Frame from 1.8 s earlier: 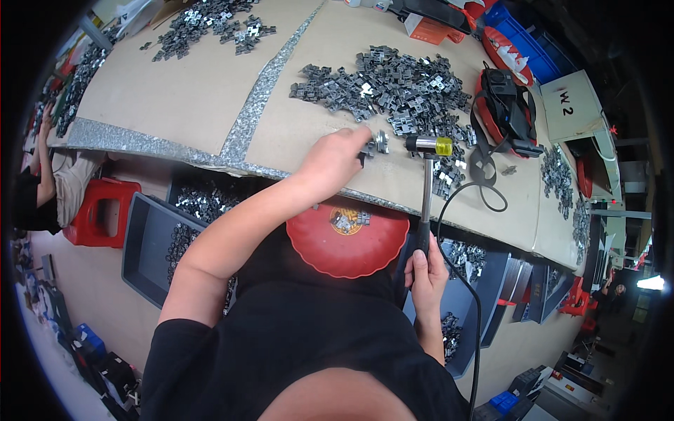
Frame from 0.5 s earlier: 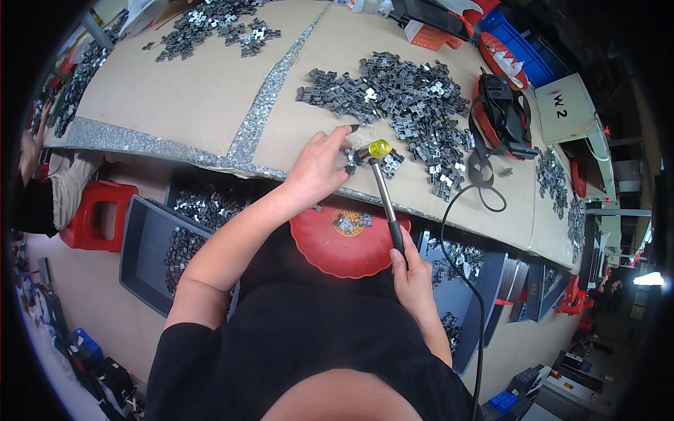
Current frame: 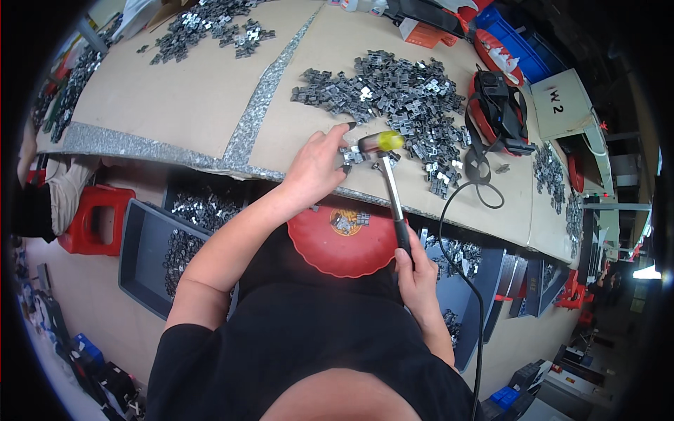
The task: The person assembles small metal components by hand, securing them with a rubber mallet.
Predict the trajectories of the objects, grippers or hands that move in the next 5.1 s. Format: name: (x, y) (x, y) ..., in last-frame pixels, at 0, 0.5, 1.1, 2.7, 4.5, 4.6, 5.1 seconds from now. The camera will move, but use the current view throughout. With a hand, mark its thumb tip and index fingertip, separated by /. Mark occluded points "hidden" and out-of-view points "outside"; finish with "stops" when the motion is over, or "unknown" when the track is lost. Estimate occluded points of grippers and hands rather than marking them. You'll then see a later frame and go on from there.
mallet with yellow and black head: (395, 200) (391, 190) (421, 204) (422, 197) (431, 194) (424, 194) (413, 200)
small metal hinge: (353, 156) (332, 165) hidden hidden hidden hidden hidden
small metal hinge: (385, 161) (385, 161) (385, 161) (357, 214) hidden hidden hidden
left hand: (337, 170)/(346, 129) (304, 178)/(320, 137) (355, 185)/(361, 146) (349, 184)/(363, 150) (340, 196)/(352, 167) (331, 146)/(333, 121) (312, 153)/(320, 134)
right hand: (398, 252)/(405, 227) (393, 250)/(398, 224) (416, 257)/(421, 233) (417, 255)/(423, 229) (420, 255)/(430, 229) (416, 253)/(425, 227) (411, 254)/(416, 230)

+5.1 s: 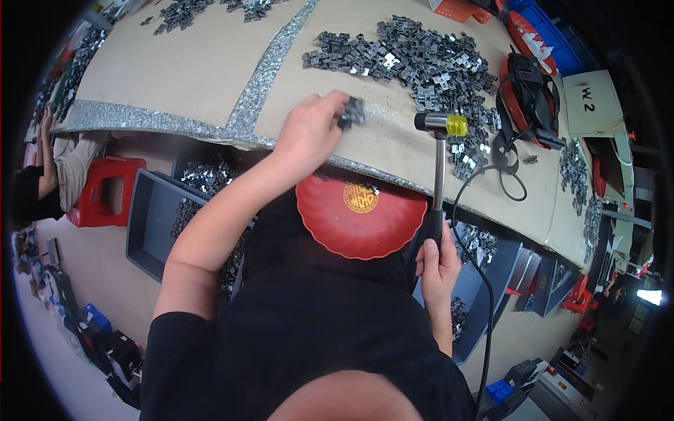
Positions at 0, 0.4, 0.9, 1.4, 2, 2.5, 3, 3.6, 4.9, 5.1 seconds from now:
mallet with yellow and black head: (439, 183) (406, 186) (426, 183) (456, 181) (441, 185) (403, 173) (451, 173) (432, 171) (429, 175) (433, 184)
small metal hinge: (352, 112) (369, 134) (375, 133) (376, 169) (376, 203) stops
small metal hinge: hidden hidden hidden hidden (385, 103) (368, 120) (373, 124) (376, 125) hidden hidden
left hand: (332, 123)/(342, 102) (343, 139)/(365, 110) (356, 149)/(366, 104) (353, 182)/(368, 151) (363, 112)/(377, 101) (347, 138)/(357, 106) (355, 145)/(367, 94) (353, 143)/(367, 94) (358, 128)/(383, 121) (351, 132)/(356, 90)
right hand: (431, 242)/(439, 216) (411, 240)/(420, 216) (424, 245)/(438, 217) (440, 242)/(452, 216) (433, 241)/(442, 215) (410, 231)/(418, 206) (429, 239)/(442, 209) (428, 231)/(438, 204) (425, 234)/(434, 207) (429, 239)/(438, 214)

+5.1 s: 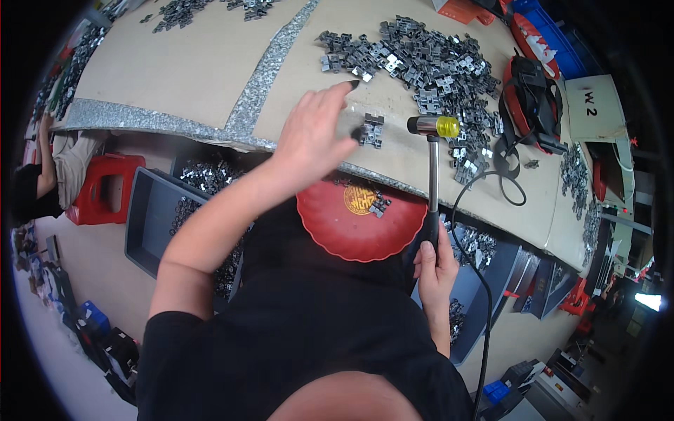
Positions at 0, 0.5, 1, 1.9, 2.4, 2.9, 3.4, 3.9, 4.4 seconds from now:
mallet with yellow and black head: (434, 187) (424, 180) (418, 180) (408, 181) (438, 173) (425, 181) (416, 179) (413, 185) (467, 196)
small metal hinge: (371, 131) (379, 127) (381, 120) (368, 127) (326, 190) stops
small metal hinge: hidden hidden hidden hidden hidden (363, 68) (373, 138) (379, 134) (380, 134)
left hand: (352, 135)/(358, 92) (356, 135)/(373, 95) (371, 144)/(375, 93) (362, 137)/(367, 90) (333, 82)/(334, 53) (345, 65)/(362, 54) (347, 134)/(376, 123) (352, 142)/(371, 105) (351, 144)/(366, 101)

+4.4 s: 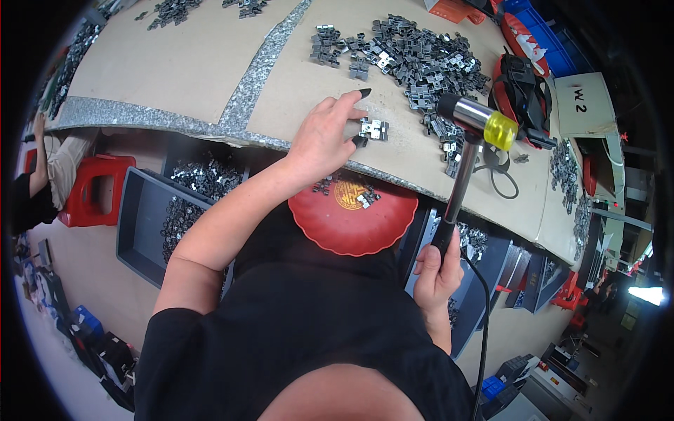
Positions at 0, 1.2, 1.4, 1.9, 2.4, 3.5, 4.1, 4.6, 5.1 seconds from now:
mallet with yellow and black head: (459, 189) (420, 175) (412, 171) (401, 173) (405, 171) (424, 170) (408, 169) (427, 175) (456, 177)
small metal hinge: (359, 68) (362, 114) (365, 116) (368, 122) (369, 121) (339, 202) stops
small metal hinge: hidden hidden hidden hidden hidden (351, 97) (365, 119) (371, 123) (376, 186)
left hand: (345, 139)/(359, 97) (345, 116)/(356, 83) (345, 117)/(372, 89) (354, 137)/(371, 98) (356, 135)/(370, 93) (335, 87)/(362, 78) (354, 132)/(364, 90) (351, 130)/(370, 89) (354, 162)/(383, 132)
right hand: (428, 245)/(442, 217) (419, 231)/(426, 205) (414, 229)/(422, 203) (407, 229)/(416, 206) (411, 232)/(419, 205) (421, 228)/(428, 202) (412, 228)/(420, 201) (417, 235)/(428, 208) (435, 235)/(447, 208)

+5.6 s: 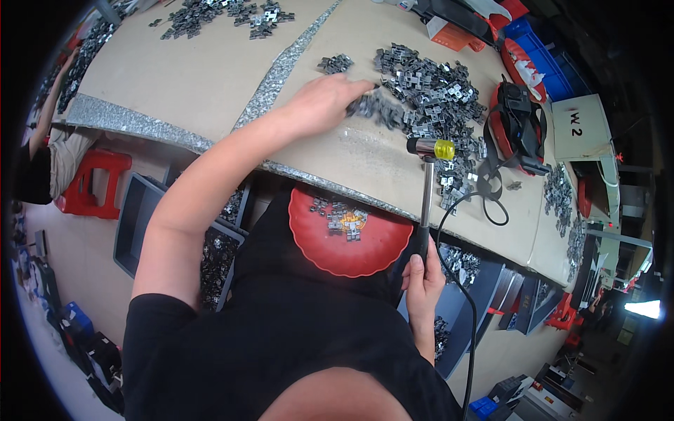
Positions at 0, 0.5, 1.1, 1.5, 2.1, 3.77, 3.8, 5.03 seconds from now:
mallet with yellow and black head: (427, 203) (412, 203) (404, 203) (393, 200) (443, 202) (417, 205) (430, 207) (390, 203)
small metal hinge: (363, 106) (353, 159) (349, 146) (360, 150) (358, 150) hidden hidden hidden
small metal hinge: hidden hidden hidden hidden hidden (360, 154) (361, 154) (335, 237)
left hand: (338, 103)/(366, 85) (314, 128)/(342, 107) (331, 155)/(350, 117) (344, 162)/(363, 122) (338, 163)/(353, 124) (335, 161)/(352, 127) (335, 161)/(352, 127) (346, 165)/(367, 130)
right hand: (417, 257)/(426, 233) (408, 259)/(415, 234) (406, 258)/(413, 235) (399, 254)/(409, 229) (415, 260)/(433, 232) (409, 264)/(420, 238) (411, 266)/(424, 240) (397, 261)/(406, 237)

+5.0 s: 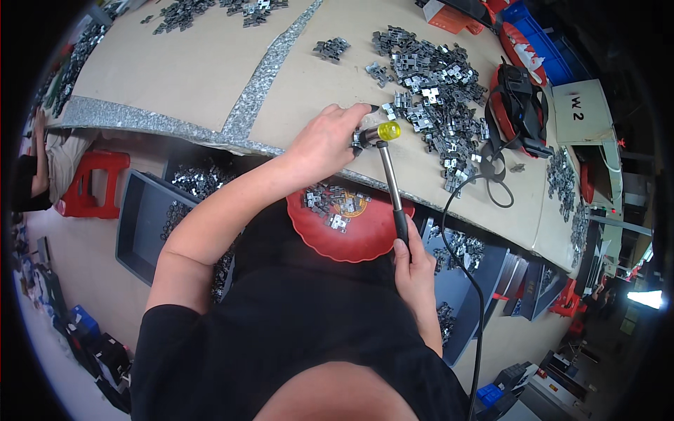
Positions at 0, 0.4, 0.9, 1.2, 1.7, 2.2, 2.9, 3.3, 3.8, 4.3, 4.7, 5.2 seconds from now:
mallet with yellow and black head: (392, 186) (443, 190) (451, 186) (440, 185) (422, 183) (407, 184) (394, 183) (394, 184) (416, 184) (412, 181) (391, 177) (435, 181)
small metal hinge: hidden hidden hidden (339, 50) (353, 58) (361, 131) (361, 136) (360, 136) hidden hidden hidden hidden
small metal hinge: hidden hidden hidden hidden hidden (327, 61) (327, 61) (327, 61) (327, 61) (352, 118) (359, 131) (360, 129)
left hand: (346, 148)/(366, 112) (345, 144)/(360, 107) (343, 130)/(360, 100) (331, 60)/(332, 38) (341, 63)/(350, 51) (330, 135)/(356, 115) (346, 149)/(365, 103) (345, 149)/(363, 102) (320, 64)/(327, 33) (331, 123)/(347, 108) (338, 139)/(354, 111) (341, 138)/(354, 101)
right hand: (400, 245)/(409, 220) (419, 251)/(433, 222) (434, 244)/(444, 218) unknown

